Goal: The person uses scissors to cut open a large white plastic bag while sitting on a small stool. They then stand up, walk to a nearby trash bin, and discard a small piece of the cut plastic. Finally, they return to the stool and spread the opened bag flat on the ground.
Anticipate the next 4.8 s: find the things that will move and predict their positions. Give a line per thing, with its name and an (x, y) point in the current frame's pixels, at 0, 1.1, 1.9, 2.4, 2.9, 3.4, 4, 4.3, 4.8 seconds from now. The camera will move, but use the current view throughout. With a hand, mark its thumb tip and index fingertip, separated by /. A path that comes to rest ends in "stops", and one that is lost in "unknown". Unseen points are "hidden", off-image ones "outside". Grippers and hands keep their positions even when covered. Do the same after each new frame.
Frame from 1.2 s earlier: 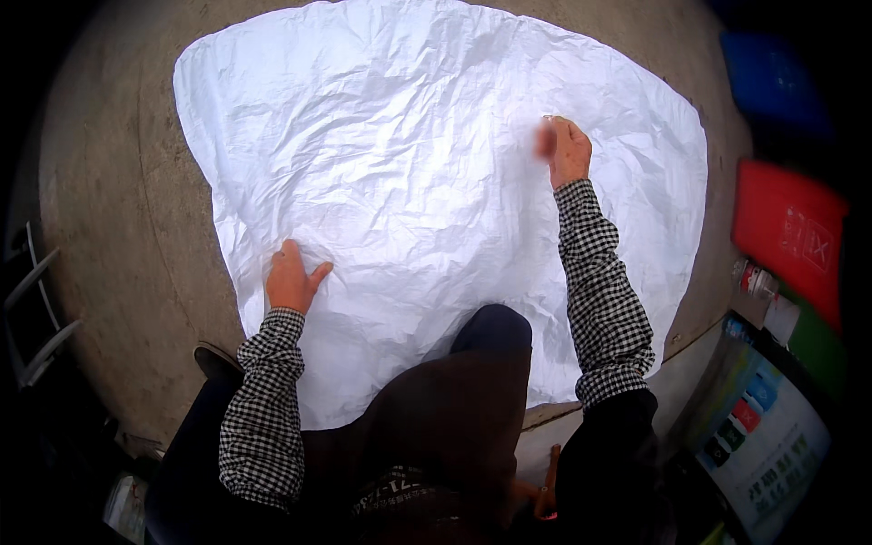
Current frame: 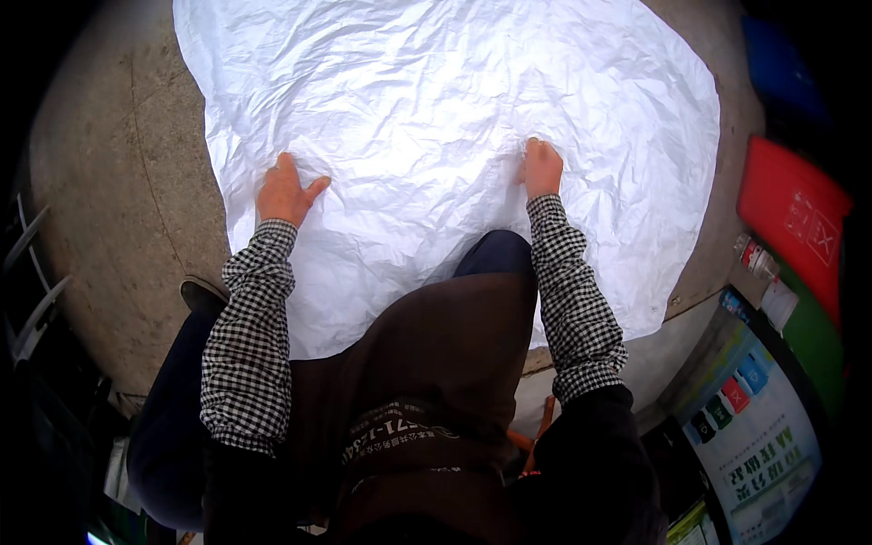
large white plastic bag: (443, 143) (445, 143) (447, 135) (454, 123) (447, 123) (450, 120) (448, 129) (443, 136) (459, 148)
small bunch of white plastic threads: hidden (493, 186) (501, 157) (506, 139) (511, 120) (558, 118) (467, 122) (474, 114) (530, 167)
right hand: (528, 139)/(523, 159) (479, 188)/(498, 191) (492, 152)/(507, 160) (525, 99)/(523, 112) (504, 110)/(516, 116) (568, 103)/(557, 113) (469, 95)/(458, 117) (471, 87)/(470, 105) (536, 153)/(530, 162)

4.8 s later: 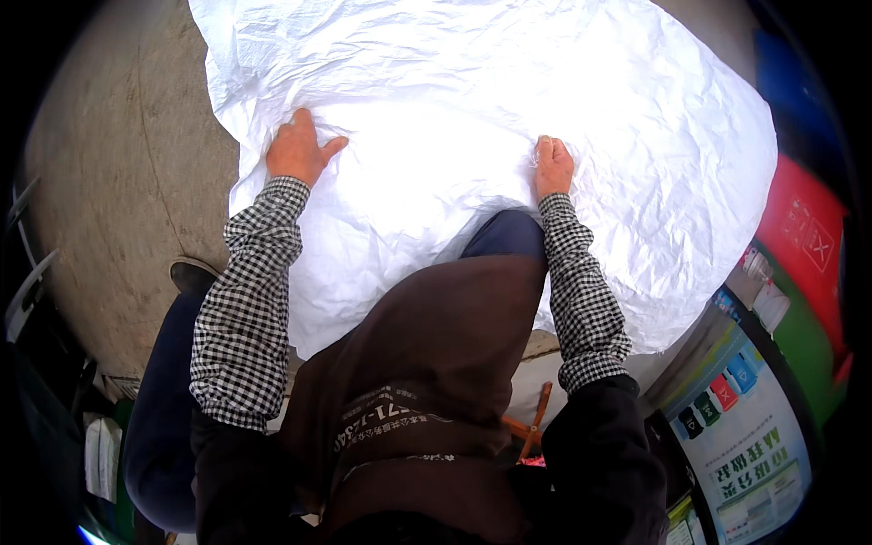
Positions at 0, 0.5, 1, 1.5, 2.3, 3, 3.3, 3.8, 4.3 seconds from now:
large white plastic bag: (470, 129) (471, 151) (444, 178) (464, 190) (444, 180) (447, 181) (437, 177) (438, 175) (441, 183)
small bunch of white plastic threads: (537, 154) (540, 156) (565, 190) (495, 286) hidden hidden (500, 278) hidden hidden
left hand: (342, 142)/(302, 125) (338, 139)/(295, 116) (327, 130)/(288, 119) (325, 127)/(297, 114) (446, 259)/(470, 230) (445, 259)/(469, 231) unknown
right hand: (544, 140)/(537, 149) (549, 136)/(542, 146) (578, 171)/(565, 185) (503, 270)/(501, 283) (484, 251)/(493, 259) (489, 234)/(497, 244) (515, 258)/(510, 271) (490, 246)/(493, 256) (477, 265)/(484, 275)

